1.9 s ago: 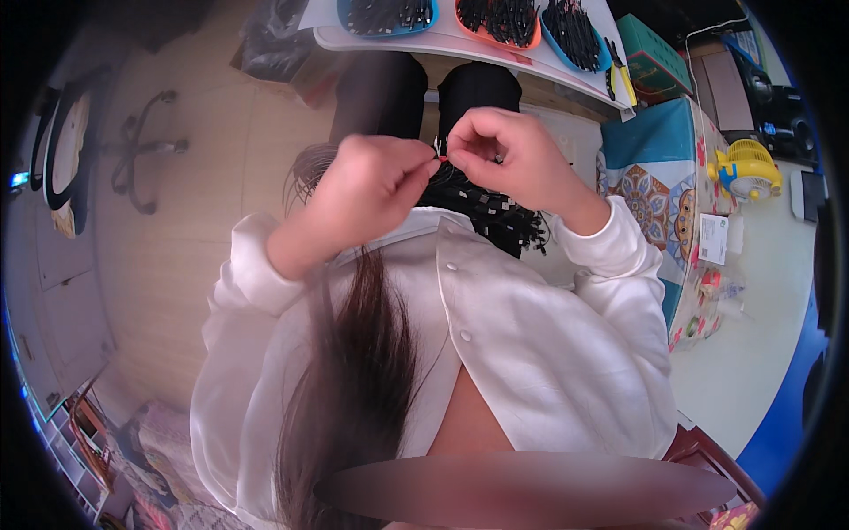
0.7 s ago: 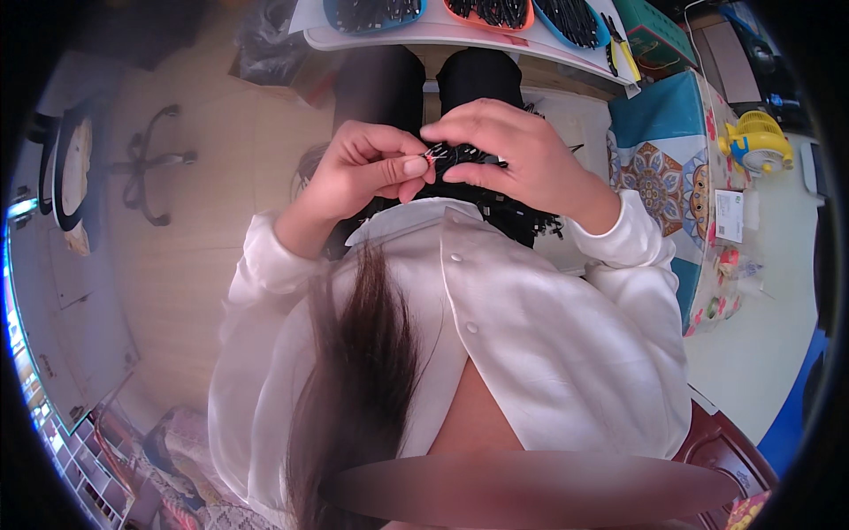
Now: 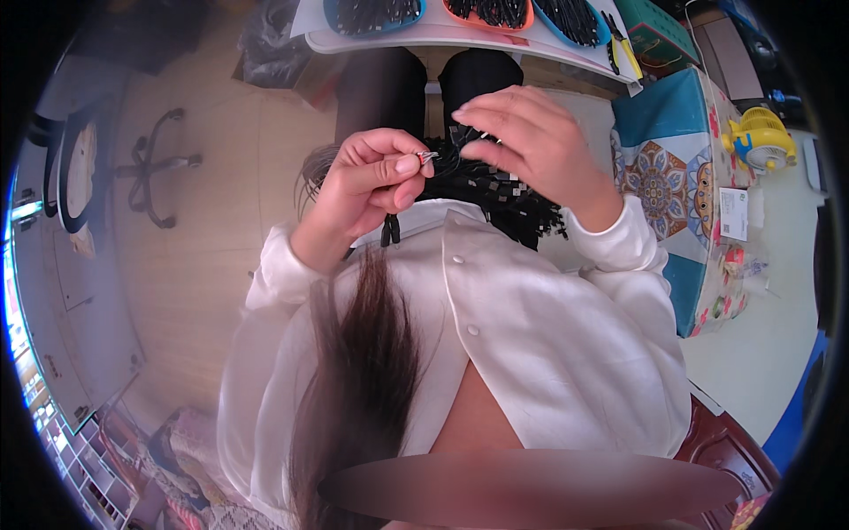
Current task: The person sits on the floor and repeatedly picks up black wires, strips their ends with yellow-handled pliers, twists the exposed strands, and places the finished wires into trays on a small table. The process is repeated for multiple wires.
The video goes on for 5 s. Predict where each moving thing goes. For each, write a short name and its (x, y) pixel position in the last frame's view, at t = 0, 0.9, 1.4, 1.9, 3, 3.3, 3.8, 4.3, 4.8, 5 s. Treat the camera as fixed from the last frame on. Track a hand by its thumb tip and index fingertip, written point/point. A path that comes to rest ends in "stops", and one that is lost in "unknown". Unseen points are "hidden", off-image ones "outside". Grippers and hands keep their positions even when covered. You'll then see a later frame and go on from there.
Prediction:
long black multi-head USB cable: (423, 159) (429, 156) (442, 172) (448, 174) (349, 16) (347, 34) (327, 11) outside outside outside
left hand: (409, 156)/(422, 163) (417, 155)/(428, 155) (430, 173)/(443, 172) (430, 166)/(445, 171) outside outside outside outside outside outside
right hand: (472, 143)/(472, 117) (460, 166)/(456, 144) (457, 171)/(454, 171) (459, 175)/(467, 160) (498, 65)/(496, 51) (479, 91)/(476, 80) stops

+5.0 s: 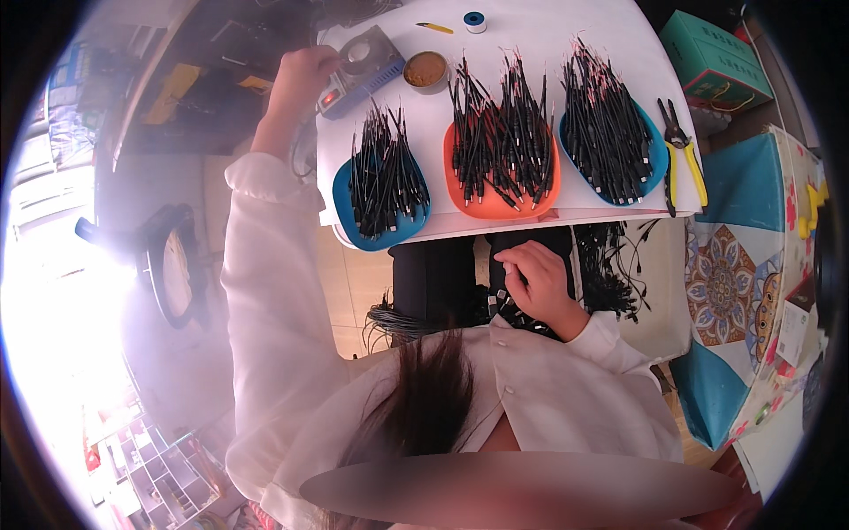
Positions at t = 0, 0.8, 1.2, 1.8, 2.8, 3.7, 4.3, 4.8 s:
long black multi-head USB cable: (305, 143) (304, 141) (302, 145) hidden (600, 280) hidden hidden hidden
short black connector wire: hidden hidden hidden hidden hidden (525, 145) (556, 172) (566, 208)
left hand: (337, 64)/(336, 58) (340, 60)/(339, 53) (333, 59)/(331, 52) (404, 526)/(401, 522) (362, 264)/(360, 251) (379, 143)/(373, 144) (358, 168)/(363, 156) (385, 188)/(391, 182)
right hand: (510, 264)/(505, 257) (510, 265)/(505, 257) (510, 265)/(505, 258) (461, 424)/(481, 388) (591, 248)/(589, 251) (517, 132)/(530, 128) (556, 145)/(565, 139) (573, 186)/(575, 178)

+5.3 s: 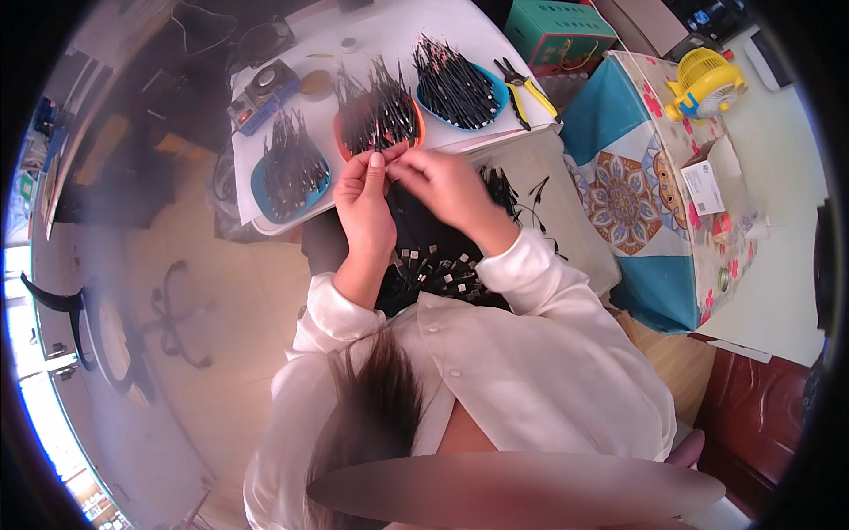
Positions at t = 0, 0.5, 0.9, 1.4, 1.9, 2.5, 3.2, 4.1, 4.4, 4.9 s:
short black connector wire: (375, 148) (350, 181) (320, 232) (343, 270) (356, 295) (344, 290) (347, 285) (343, 288) (346, 278) (353, 264)
short black connector wire: (387, 162) (358, 179) (326, 228) (350, 265) (367, 295) (360, 294) (354, 285) (348, 289) (355, 283) (356, 265)
short black connector wire: hidden (459, 71) (373, 214) (396, 233) (395, 246) (410, 262) (409, 258) (394, 265) (389, 248) (361, 266)
left hand: (371, 154)/(387, 152) (350, 187)/(368, 186) (322, 238)/(339, 225) (344, 283)/(352, 267) (349, 299)/(362, 295) (337, 299)/(346, 294) (337, 291)/(349, 285) (332, 293)/(340, 286) (338, 285)/(344, 275) (348, 269)/(356, 256)
right hand: (408, 153)/(413, 153) (454, 62)/(463, 62) (373, 208)/(378, 199) (356, 250)/(357, 248) (356, 284)/(353, 271) (364, 289)/(357, 275) (357, 281)/(354, 270) (352, 278)/(349, 272) (352, 273)/(350, 249) (336, 307)/(345, 217)

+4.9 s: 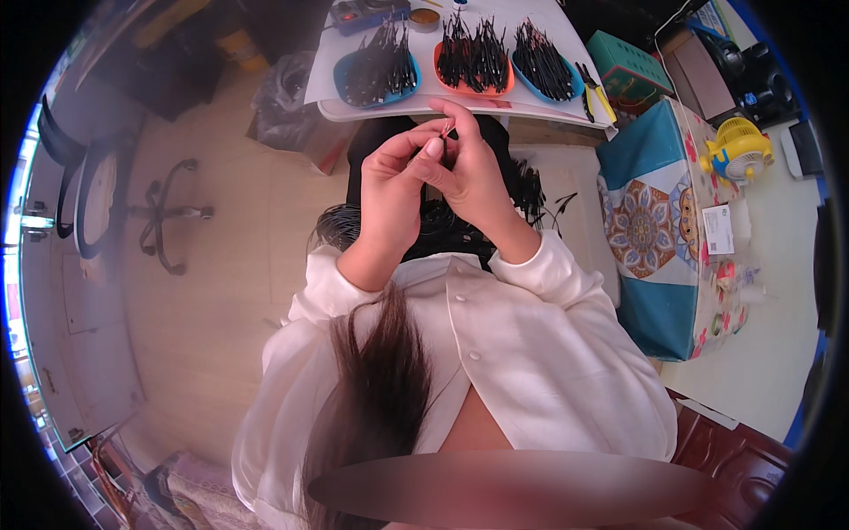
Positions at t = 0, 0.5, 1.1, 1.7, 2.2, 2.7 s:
short black connector wire: (440, 139) (433, 140) (446, 143) (449, 162) (345, 228) (277, 279)
short black connector wire: (443, 142) (436, 143) (448, 144) (451, 164) (348, 230) (281, 280)
short black connector wire: (446, 146) (445, 147) (451, 147) (452, 165) (351, 230) (284, 280)
left hand: (435, 141)/(446, 134) (430, 143)/(435, 140) (441, 148)/(449, 145) (438, 165)/(452, 173) (396, 178)/(402, 179) (239, 243)/(248, 234)
right hand: (410, 170)/(437, 108) (432, 165)/(448, 109) (462, 144)/(462, 134) (463, 147)/(454, 147) (419, 153)/(408, 155) (406, 218)/(413, 212)

